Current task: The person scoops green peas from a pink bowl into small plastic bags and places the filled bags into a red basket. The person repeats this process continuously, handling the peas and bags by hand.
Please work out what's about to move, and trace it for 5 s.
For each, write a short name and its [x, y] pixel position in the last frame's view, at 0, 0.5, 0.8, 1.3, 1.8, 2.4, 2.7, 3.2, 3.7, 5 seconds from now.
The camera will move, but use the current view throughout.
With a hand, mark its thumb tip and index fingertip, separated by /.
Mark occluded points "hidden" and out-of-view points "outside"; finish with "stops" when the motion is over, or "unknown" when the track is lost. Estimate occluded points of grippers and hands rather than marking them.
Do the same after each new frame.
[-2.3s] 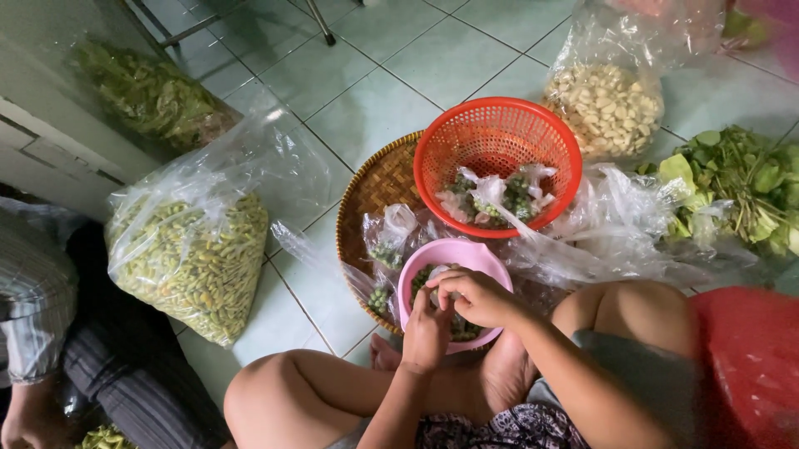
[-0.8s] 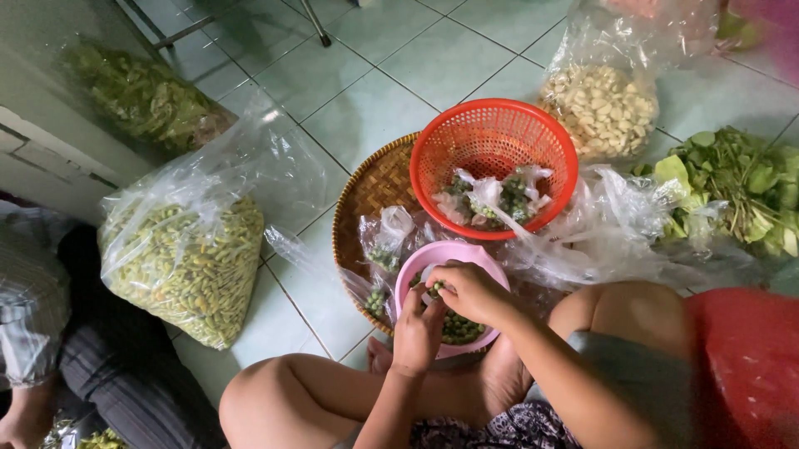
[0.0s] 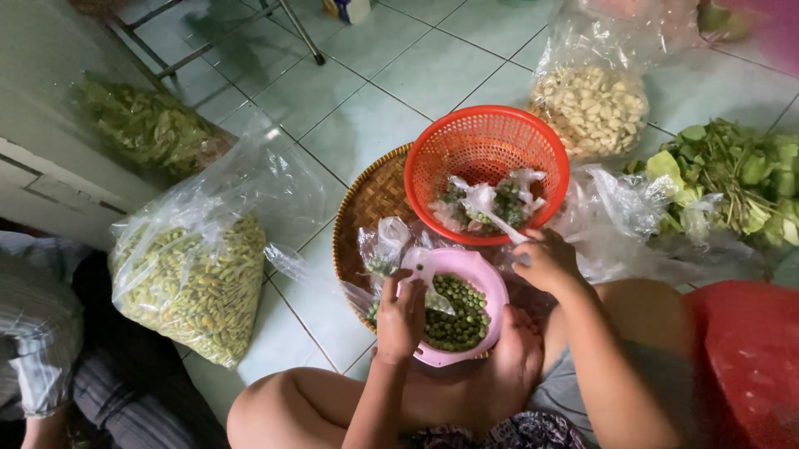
small clear plastic bag of peas: [424, 286] [381, 260] [373, 255] [349, 257] stops
small clear plastic bag: [509, 231] [511, 187] [471, 255] [426, 304] [375, 301] [429, 292] [426, 307] [428, 300] [430, 314] [415, 315]
left hand: [422, 289]/[422, 285] [366, 253]/[366, 250] [388, 271]/[370, 245] [368, 302]/[373, 310] [355, 309]/[350, 318] [434, 319]/[430, 319] [405, 311]/[413, 319] [423, 318]/[420, 311] [430, 319]/[420, 315] [410, 328]/[407, 316]
right hand: [512, 263]/[514, 253] [514, 234]/[509, 219] [474, 265]/[480, 229] [463, 294]/[468, 297] [487, 253]/[494, 232] [450, 295]/[449, 294] [438, 321]/[430, 306] [434, 315]/[434, 308] [438, 311]/[436, 299] [432, 318]/[425, 307]

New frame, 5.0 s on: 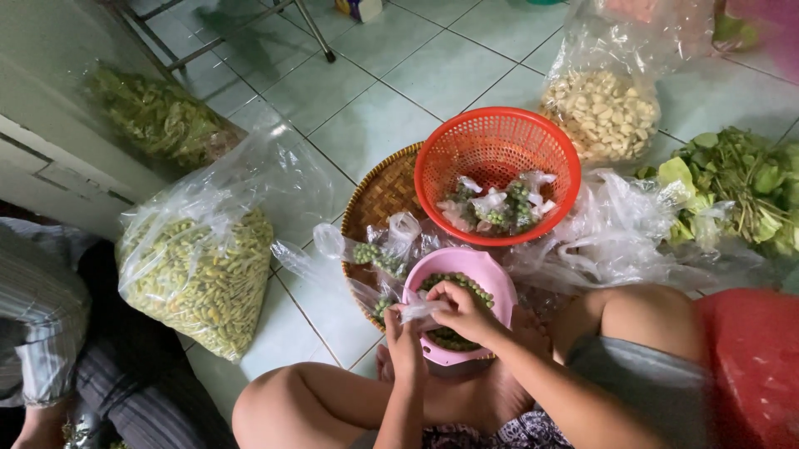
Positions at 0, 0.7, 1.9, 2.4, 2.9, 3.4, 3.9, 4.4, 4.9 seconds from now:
small clear plastic bag: [421, 311] [436, 306] [418, 292] [435, 300] [443, 307] [440, 314] [431, 295] [433, 302] [427, 304]
handful of green peas: hidden hidden hidden [474, 304] [456, 295] [446, 309] hidden hidden hidden
left hand: [414, 323]/[411, 312] [432, 316]/[434, 305] [412, 322]/[422, 293] [433, 321]/[439, 301] [459, 329]/[461, 318] [452, 330]/[450, 328] [437, 310]/[435, 307] [438, 325]/[441, 316] [440, 326]/[445, 323]
right hand: [437, 314]/[431, 303] [446, 309]/[437, 302] [452, 328]/[439, 300] [457, 290]/[456, 296] [452, 269]/[449, 285] [441, 291]/[436, 303] [458, 299]/[458, 295] [461, 321]/[463, 314] [447, 307]/[429, 307]

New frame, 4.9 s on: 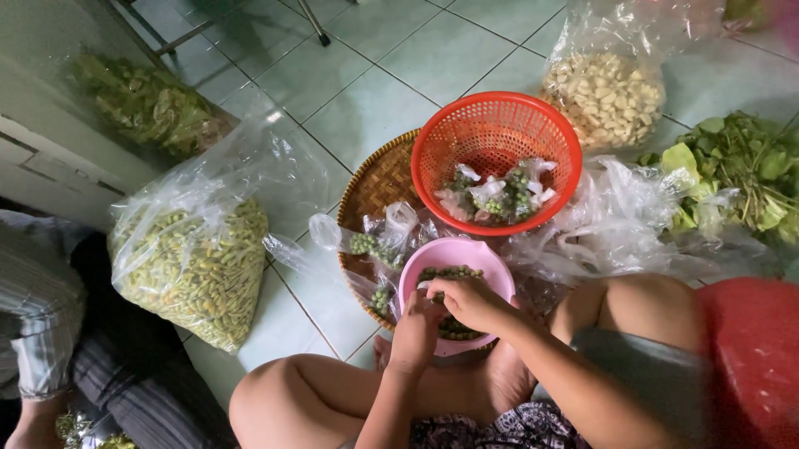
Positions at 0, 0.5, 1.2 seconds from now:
left hand: [440, 316]/[445, 313] [426, 306]/[436, 296] [379, 294]/[388, 291]
right hand: [447, 297]/[429, 298] [460, 296]/[454, 291] [441, 316]/[438, 309]

